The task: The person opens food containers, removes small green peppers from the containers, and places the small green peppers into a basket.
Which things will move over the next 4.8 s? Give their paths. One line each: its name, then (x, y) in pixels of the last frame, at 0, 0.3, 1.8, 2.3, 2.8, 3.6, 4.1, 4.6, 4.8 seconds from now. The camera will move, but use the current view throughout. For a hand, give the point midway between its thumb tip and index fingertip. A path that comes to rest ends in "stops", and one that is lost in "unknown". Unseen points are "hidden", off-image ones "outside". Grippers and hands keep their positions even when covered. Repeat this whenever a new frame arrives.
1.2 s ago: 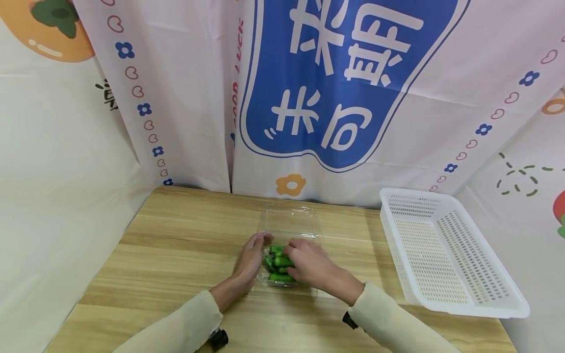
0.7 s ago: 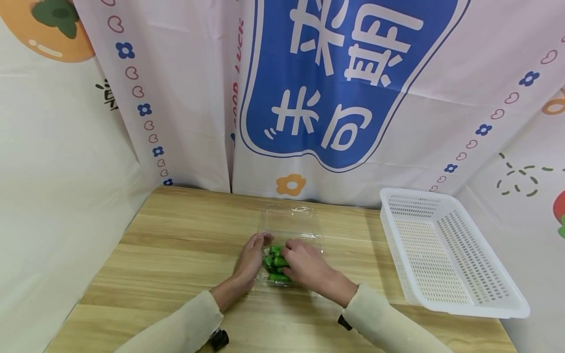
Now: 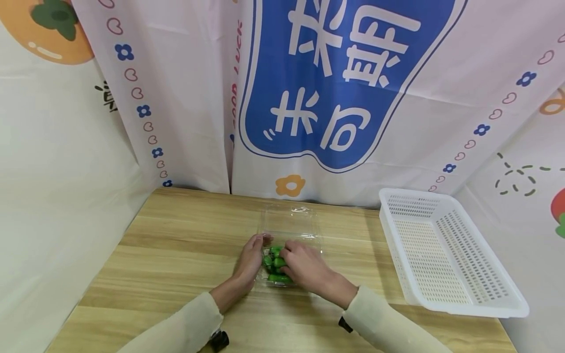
small green pepper: (281, 262) (282, 259) (303, 223) (332, 209) (359, 201) (403, 200) (416, 217) (413, 232) (410, 234)
right hand: (274, 264) (275, 260) (293, 229) (317, 208) (344, 199) (389, 196) (403, 215) (400, 228) (396, 230)

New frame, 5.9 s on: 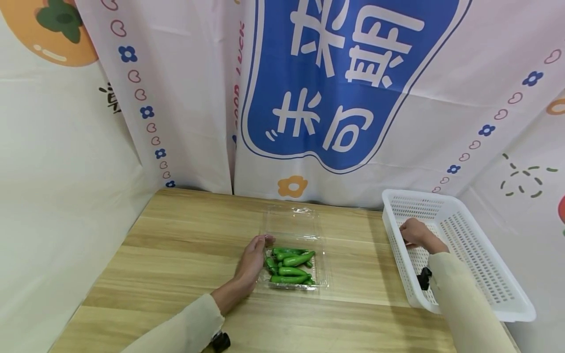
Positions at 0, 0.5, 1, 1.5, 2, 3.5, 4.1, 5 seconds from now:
right hand: (391, 234) (391, 235) (392, 235) (398, 231) (399, 222) (349, 215) (326, 227) (307, 249)

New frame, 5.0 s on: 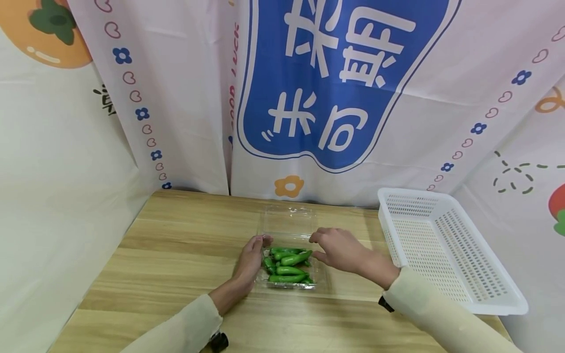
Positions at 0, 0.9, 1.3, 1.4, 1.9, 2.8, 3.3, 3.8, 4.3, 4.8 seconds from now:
small green pepper: (290, 271) (290, 271) (286, 270) (285, 271) (284, 269) (286, 270) (290, 262) (294, 251) (307, 239) (320, 232)
right hand: (304, 248) (288, 267) (285, 271) (285, 272) (283, 273) (283, 272) (284, 265) (287, 257) (298, 245) (311, 235)

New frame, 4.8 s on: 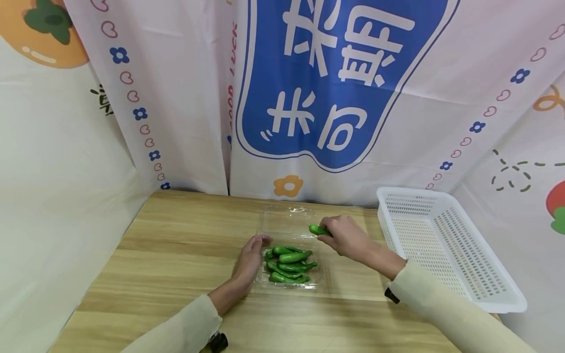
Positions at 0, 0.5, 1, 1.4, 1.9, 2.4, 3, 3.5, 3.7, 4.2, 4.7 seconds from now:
small green pepper: (320, 231) (344, 214) (363, 208) (378, 202) (401, 197) (409, 201) (412, 212) (408, 225) (407, 229) (406, 231) (404, 232)
right hand: (311, 235) (333, 216) (352, 211) (366, 204) (389, 197) (399, 201) (401, 213) (398, 226) (396, 229) (394, 232) (393, 234)

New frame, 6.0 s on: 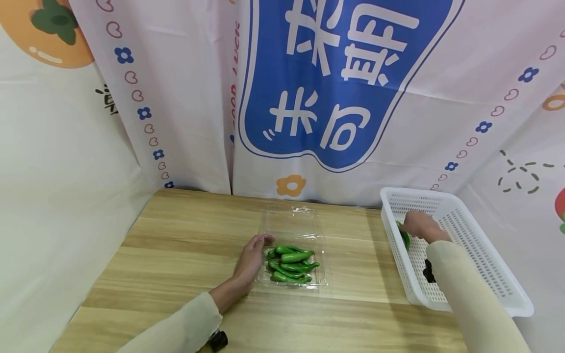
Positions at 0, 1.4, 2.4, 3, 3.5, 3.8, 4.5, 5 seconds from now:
right hand: (395, 232) (389, 206) (349, 207) (328, 223) (314, 237) (304, 246) (289, 259) (279, 263)

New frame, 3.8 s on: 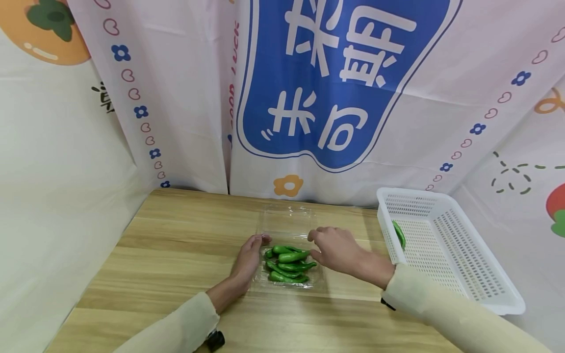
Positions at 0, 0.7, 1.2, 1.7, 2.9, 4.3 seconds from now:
small curved green pepper: (280, 271) (280, 271) (280, 271) (275, 266) (271, 266) (274, 258)
right hand: (302, 246) (287, 259) (277, 263) (272, 269) (269, 271) (271, 265)

